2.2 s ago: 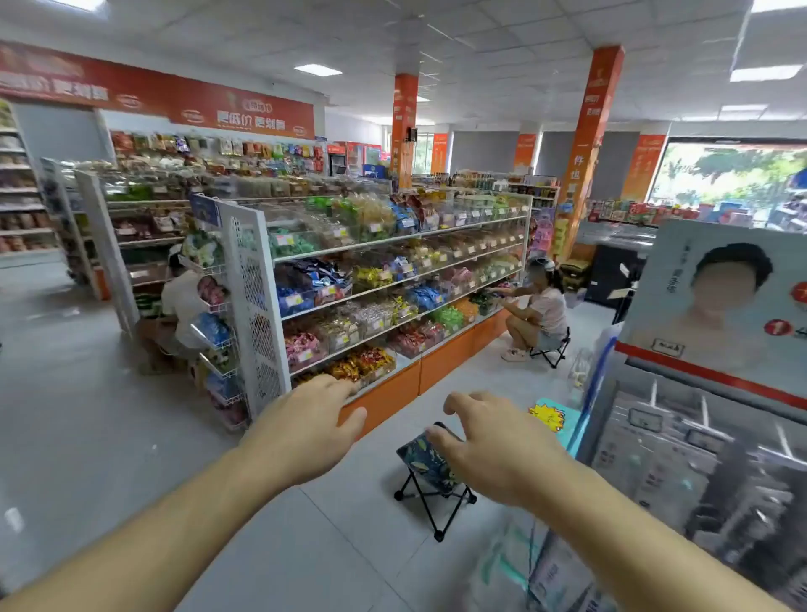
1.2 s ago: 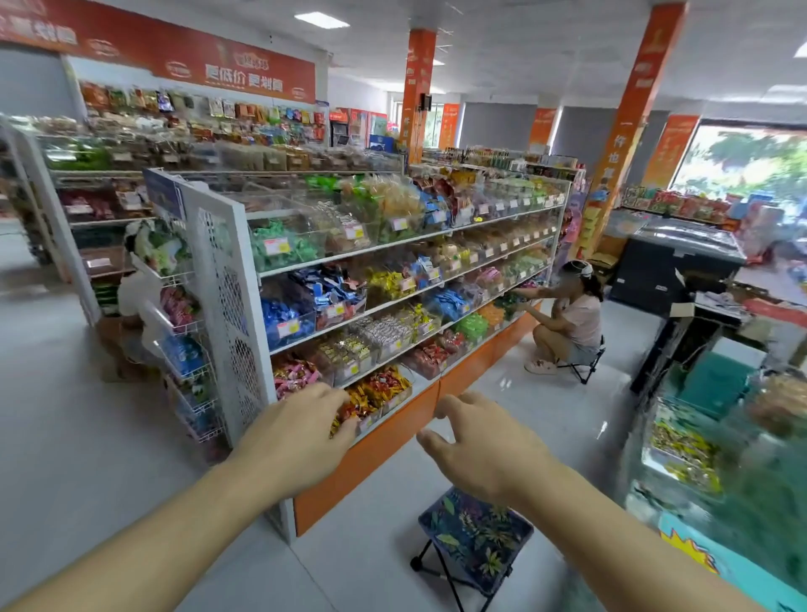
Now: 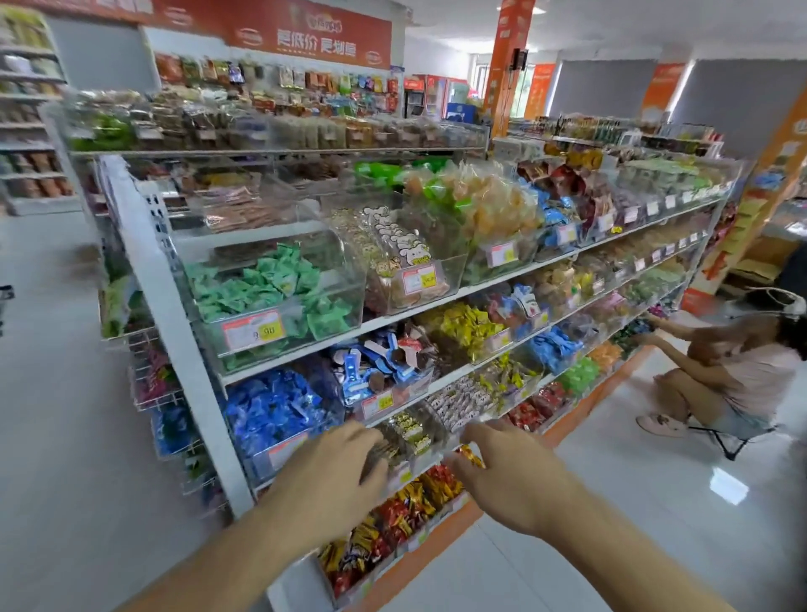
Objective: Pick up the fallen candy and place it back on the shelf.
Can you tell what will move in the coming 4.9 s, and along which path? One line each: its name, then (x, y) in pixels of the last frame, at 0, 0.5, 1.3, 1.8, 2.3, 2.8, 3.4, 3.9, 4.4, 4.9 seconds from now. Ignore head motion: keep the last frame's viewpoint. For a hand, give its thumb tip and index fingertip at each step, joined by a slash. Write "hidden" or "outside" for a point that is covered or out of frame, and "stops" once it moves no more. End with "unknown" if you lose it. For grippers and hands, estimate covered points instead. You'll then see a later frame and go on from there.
red-wrapped candy: hidden hidden hidden hidden hidden hidden (440, 472) (448, 480) (414, 510) hidden
left hand: (389, 454)/(386, 435) (372, 418)/(365, 388) (413, 451)/(407, 451) (432, 517)/(423, 510) (434, 522)/(426, 512) (468, 544)/(463, 537) (444, 509)/(439, 496) (438, 512)/(437, 502) (415, 515)/(415, 513) (368, 553)/(355, 529)
right hand: (447, 446)/(461, 432) (402, 403)/(410, 392) (430, 431)/(432, 434) (446, 508)/(442, 506) (443, 515)/(434, 503) (489, 525)/(484, 517) (450, 488)/(441, 476) (447, 485)/(447, 480) (418, 512)/(418, 509) (391, 529)/(381, 514)

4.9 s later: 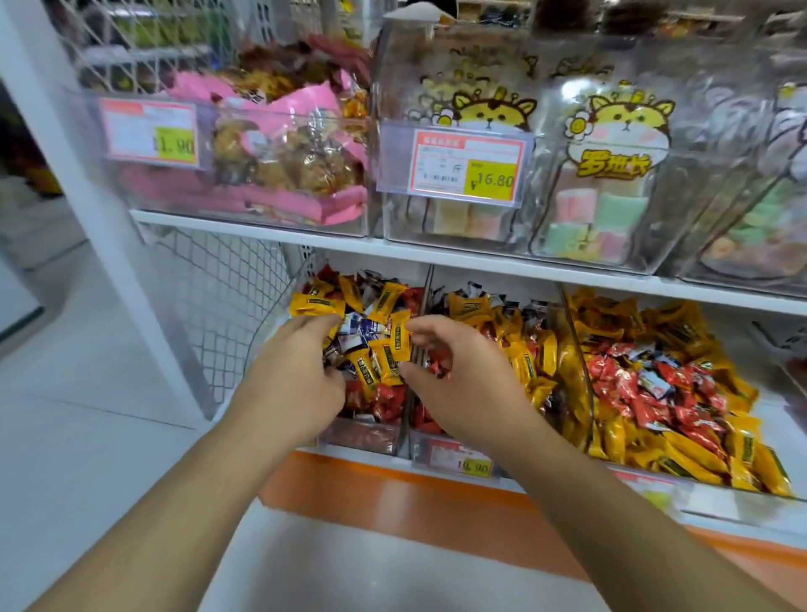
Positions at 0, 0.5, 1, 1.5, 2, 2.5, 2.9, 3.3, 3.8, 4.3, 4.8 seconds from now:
red-wrapped candy: hidden (617, 376) (615, 386) (555, 367) (387, 346) hidden hidden hidden hidden hidden hidden
red-wrapped candy: hidden hidden hidden hidden hidden hidden hidden (618, 354) (524, 374) hidden hidden
left hand: (331, 366)/(342, 306) (526, 388)/(538, 348) (527, 403)/(540, 372) (535, 391)/(532, 342) (399, 353)/(396, 330) (390, 348)/(399, 307) (525, 380)/(539, 331) (530, 387)/(545, 351) (522, 383)/(521, 355) (418, 362)/(424, 323) (472, 378)/(487, 351)
right hand: (403, 359)/(406, 317) (636, 391)/(619, 345) (620, 393)/(613, 377) (561, 378)/(565, 362) (435, 371)/(443, 354) (466, 358)/(460, 326) (639, 362)/(629, 330) (625, 359)/(620, 347) (530, 384)/(529, 370) (617, 350)/(598, 326) (631, 336)/(615, 330)

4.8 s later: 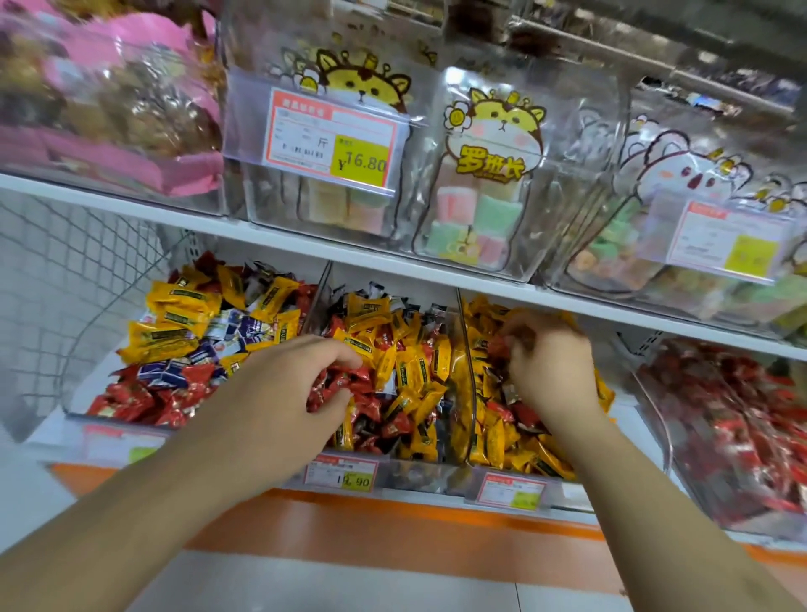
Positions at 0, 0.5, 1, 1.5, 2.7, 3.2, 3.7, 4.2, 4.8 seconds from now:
red-wrapped candy: (499, 344) (324, 370) hidden hidden hidden hidden hidden hidden hidden
red-wrapped candy: hidden hidden (558, 382) (573, 395) hidden hidden hidden hidden hidden
red-wrapped candy: hidden hidden hidden hidden hidden hidden (552, 413) (434, 397) hidden
left hand: (354, 386)/(372, 356) (336, 385)/(331, 367) (386, 395)/(402, 349) (412, 423)/(433, 386) (285, 346)/(307, 307) (410, 409)/(431, 366) (412, 418)/(434, 386) (419, 416)/(422, 359) (184, 355)/(205, 300)
right hand: (517, 343)/(503, 337) (380, 377)/(374, 358) (563, 397)/(539, 362) (579, 397)/(564, 389) (371, 386)/(375, 339) (560, 436)/(523, 402) (559, 415)/(551, 424) (445, 388)/(447, 390) (249, 339)/(259, 314)

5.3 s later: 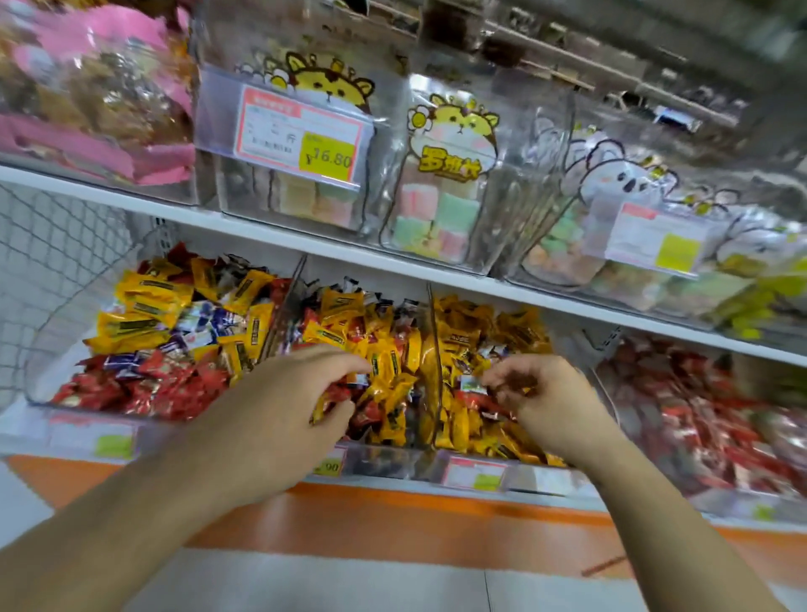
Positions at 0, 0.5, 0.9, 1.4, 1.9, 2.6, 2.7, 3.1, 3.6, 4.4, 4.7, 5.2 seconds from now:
red-wrapped candy: (474, 400) (474, 399) (474, 373) (208, 345) hidden hidden hidden hidden hidden hidden hidden hidden
red-wrapped candy: hidden hidden hidden hidden hidden (513, 398) (498, 384) (313, 365) hidden hidden hidden hidden
red-wrapped candy: hidden hidden hidden hidden hidden hidden hidden hidden hidden (527, 352) (391, 357) (269, 363)
red-wrapped candy: hidden hidden hidden hidden hidden hidden hidden hidden hidden hidden (393, 400) outside
left hand: (359, 393)/(384, 350) (380, 412)/(405, 380) (374, 402)/(394, 379) (216, 360)/(216, 341) (310, 377)/(330, 327) (377, 408)/(400, 378) (372, 406)/(394, 380) (318, 385)/(306, 372) (338, 381)/(348, 328) (374, 407)/(389, 374) (386, 407)/(377, 375) (252, 374)/(259, 367)
right hand: (508, 396)/(485, 390) (474, 405)/(463, 395) (474, 378)/(476, 372) (288, 369)/(285, 333) (440, 375)/(422, 349) (529, 400)/(522, 400) (506, 381)/(509, 379) (351, 376)/(353, 370) (490, 366)/(475, 352) (526, 364)/(521, 346) (390, 378)/(387, 356) (285, 368)/(277, 345)

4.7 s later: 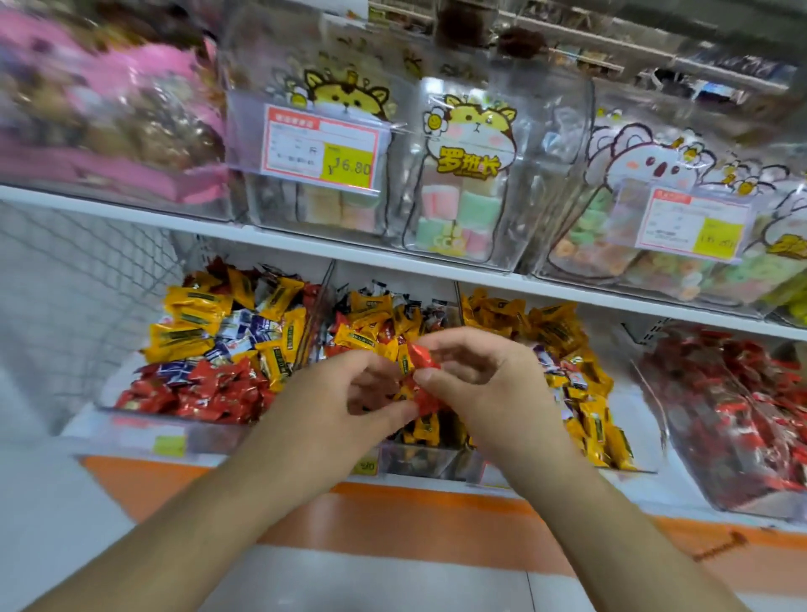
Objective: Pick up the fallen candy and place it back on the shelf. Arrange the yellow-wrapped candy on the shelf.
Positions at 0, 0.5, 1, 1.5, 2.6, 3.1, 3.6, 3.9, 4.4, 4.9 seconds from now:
red-wrapped candy: (421, 357) (306, 366) hidden hidden hidden hidden hidden hidden hidden hidden
red-wrapped candy: (426, 400) outside outside outside (253, 527) hidden hidden hidden hidden hidden
red-wrapped candy: hidden hidden hidden hidden hidden hidden (569, 369) (555, 352) (314, 358) hidden
left hand: (418, 407)/(408, 376) (290, 377)/(296, 370) (216, 365)/(234, 355) outside/(334, 599) (285, 513)/(279, 505) (360, 371)/(371, 335) (431, 395)/(448, 364) (426, 401)/(438, 378) (328, 367)/(318, 352) (351, 376)/(364, 336)
right hand: (421, 378)/(418, 356) (320, 370)/(312, 349) (284, 414)/(265, 376) outside (275, 540)/(284, 494) (539, 386)/(523, 367) (573, 376)/(559, 361) (550, 361)/(559, 342) (348, 400)/(350, 326) (435, 371)/(432, 327)

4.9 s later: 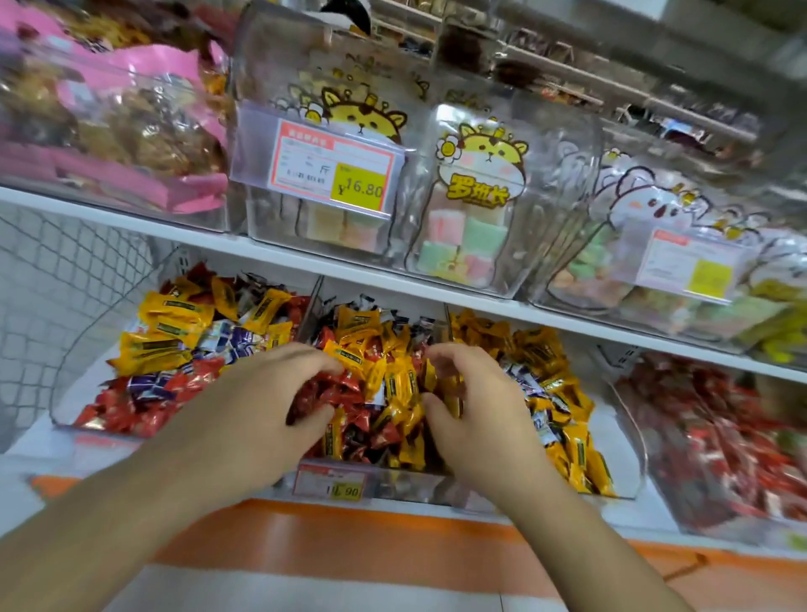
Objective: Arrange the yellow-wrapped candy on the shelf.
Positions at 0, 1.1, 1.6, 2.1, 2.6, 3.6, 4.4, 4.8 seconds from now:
blue-and-white wrapped candy: hidden (469, 374) (387, 432) (387, 432) (387, 432) (387, 432) hidden hidden
blue-and-white wrapped candy: hidden hidden hidden (516, 379) (539, 371) (423, 366) hidden hidden
left hand: (341, 399)/(355, 357) (367, 414)/(386, 382) (371, 414)/(389, 364) (393, 426)/(413, 388) (399, 432)/(418, 403) (383, 390)/(383, 372) (420, 425)/(447, 389) (426, 436)/(452, 406)
right hand: (425, 394)/(424, 349) (465, 386)/(465, 357) (440, 393)/(433, 348) (511, 393)/(506, 359) (542, 376)/(534, 361) (425, 380)/(423, 356) (538, 427)/(535, 400) (557, 430)/(555, 424)

